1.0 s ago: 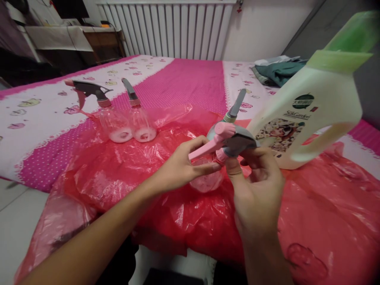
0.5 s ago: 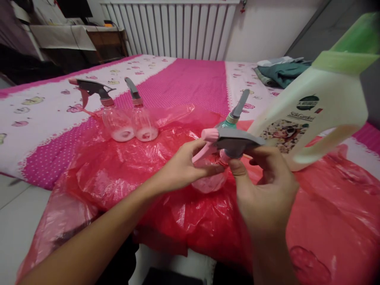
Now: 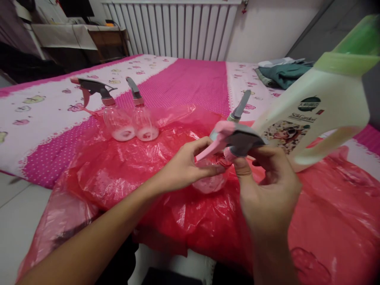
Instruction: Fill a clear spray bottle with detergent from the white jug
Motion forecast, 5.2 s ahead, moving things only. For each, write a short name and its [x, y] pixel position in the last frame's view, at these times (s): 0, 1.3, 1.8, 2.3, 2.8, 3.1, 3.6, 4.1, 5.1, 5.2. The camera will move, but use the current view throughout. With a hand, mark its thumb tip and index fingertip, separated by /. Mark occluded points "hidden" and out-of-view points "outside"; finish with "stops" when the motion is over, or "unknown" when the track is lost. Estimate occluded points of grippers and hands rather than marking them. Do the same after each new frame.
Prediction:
pink and gray trigger spray head: [234, 140] [234, 144] [238, 140] [238, 141] [245, 139] [239, 143] [233, 153] [245, 139] [241, 141] [235, 143]
right hand: [234, 154]/[241, 157] [233, 155]/[240, 159] [238, 154]/[245, 157] [235, 154]/[244, 159] [236, 154]/[246, 160] [234, 155]/[244, 158] [226, 157]/[236, 155] [235, 153]/[242, 155] [235, 155]/[246, 158] [232, 155]/[242, 156]

